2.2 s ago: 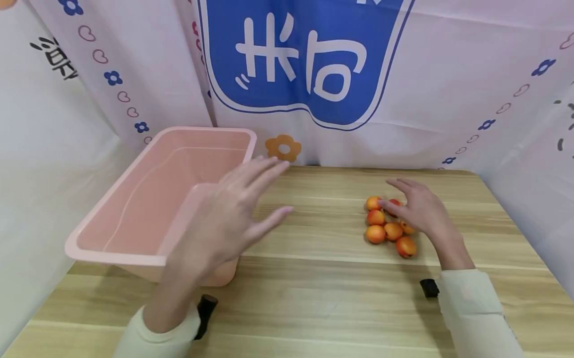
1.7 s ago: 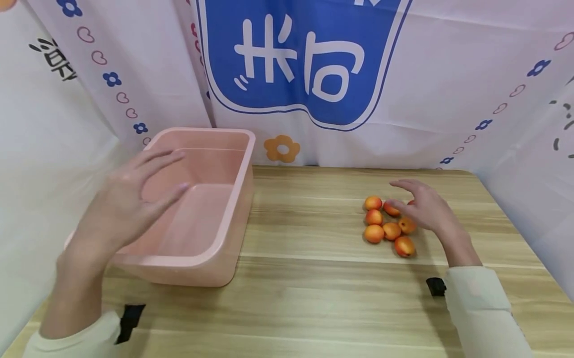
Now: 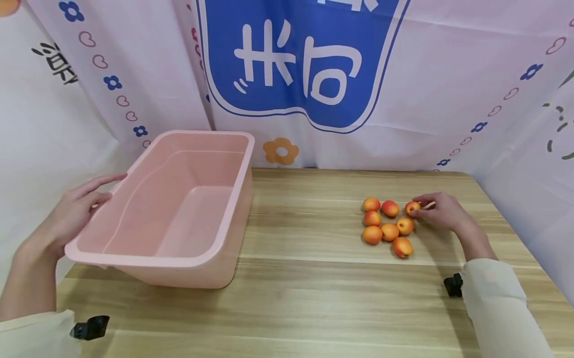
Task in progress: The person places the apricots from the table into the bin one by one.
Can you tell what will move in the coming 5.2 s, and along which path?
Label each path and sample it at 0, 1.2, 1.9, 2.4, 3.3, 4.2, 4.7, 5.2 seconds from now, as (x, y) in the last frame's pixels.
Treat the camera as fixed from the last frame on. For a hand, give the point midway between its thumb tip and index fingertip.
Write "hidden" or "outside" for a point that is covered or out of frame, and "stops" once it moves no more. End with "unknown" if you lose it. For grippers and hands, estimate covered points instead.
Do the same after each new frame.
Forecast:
orange-red apricot: (413, 209) (398, 191) (372, 184) (340, 172) (269, 167) (219, 168) (182, 182) (158, 195)
right hand: (403, 207) (390, 191) (368, 186) (333, 173) (265, 168) (213, 167) (174, 183) (151, 197)

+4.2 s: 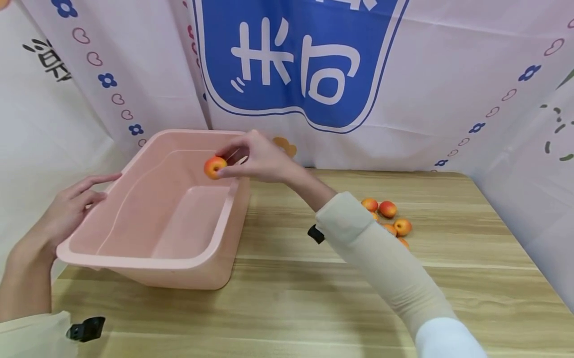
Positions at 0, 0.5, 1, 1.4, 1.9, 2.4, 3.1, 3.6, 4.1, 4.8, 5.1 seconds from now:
orange-red apricot: (215, 168) (178, 182) (153, 196) (153, 202) (169, 204) (190, 226) (190, 226) hidden hidden hidden hidden
right hand: (209, 167) (169, 183) (146, 197) (143, 205) (158, 205) (165, 199) (163, 205) (192, 182) (266, 176) (326, 187) (346, 190)

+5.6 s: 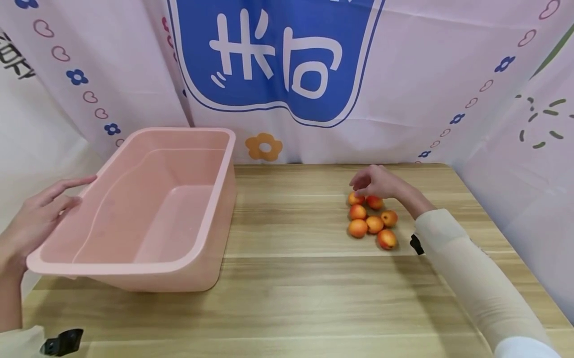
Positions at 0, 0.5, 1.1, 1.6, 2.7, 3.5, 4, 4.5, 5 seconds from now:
orange-red apricot: (356, 199) (355, 198) (355, 198) (353, 190) (334, 182) (298, 181) (282, 183) (268, 179) (248, 170)
right hand: (345, 191) (343, 193) (342, 193) (341, 188) (322, 183) (286, 178) (271, 181) (257, 176) (238, 167)

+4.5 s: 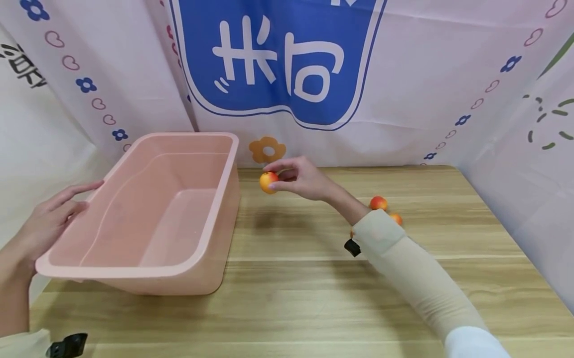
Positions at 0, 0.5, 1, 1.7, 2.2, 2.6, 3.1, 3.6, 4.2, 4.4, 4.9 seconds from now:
orange-red apricot: (269, 182) (249, 174) (226, 168) (186, 174) (170, 181) (162, 186) (153, 186) (143, 192) (168, 195) (174, 197) (175, 201)
right hand: (259, 180) (241, 171) (218, 164) (181, 174) (161, 179) (150, 185) (143, 187) (132, 193) (158, 195) (164, 198) (164, 202)

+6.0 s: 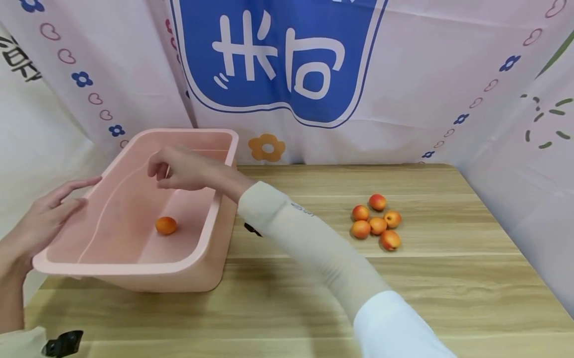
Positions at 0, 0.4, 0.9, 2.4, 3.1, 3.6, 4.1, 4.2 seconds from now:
orange-red apricot: (378, 203) (378, 203) (378, 203) (377, 201) (363, 186) (346, 183) (335, 176) (334, 174)
right hand: (150, 183) (177, 177) (232, 167) (362, 195) (350, 186) (336, 184) (325, 178) (323, 175)

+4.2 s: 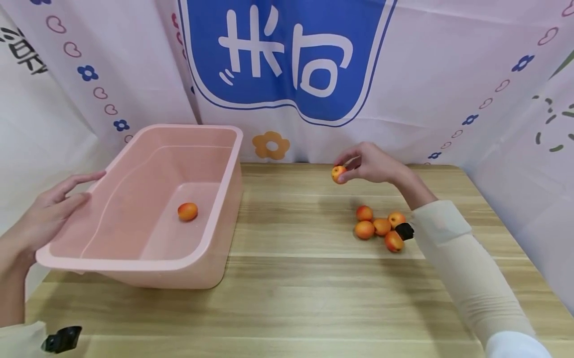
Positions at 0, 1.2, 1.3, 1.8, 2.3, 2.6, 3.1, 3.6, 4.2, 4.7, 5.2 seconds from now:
orange-red apricot: (340, 174) (278, 162) (270, 162) (224, 162) (186, 175) (170, 180) (156, 191) (156, 188) (160, 186) (171, 190) (181, 193)
right hand: (328, 175) (269, 162) (260, 161) (212, 160) (173, 176) (158, 183) (141, 191) (142, 190) (147, 191) (156, 195) (168, 196)

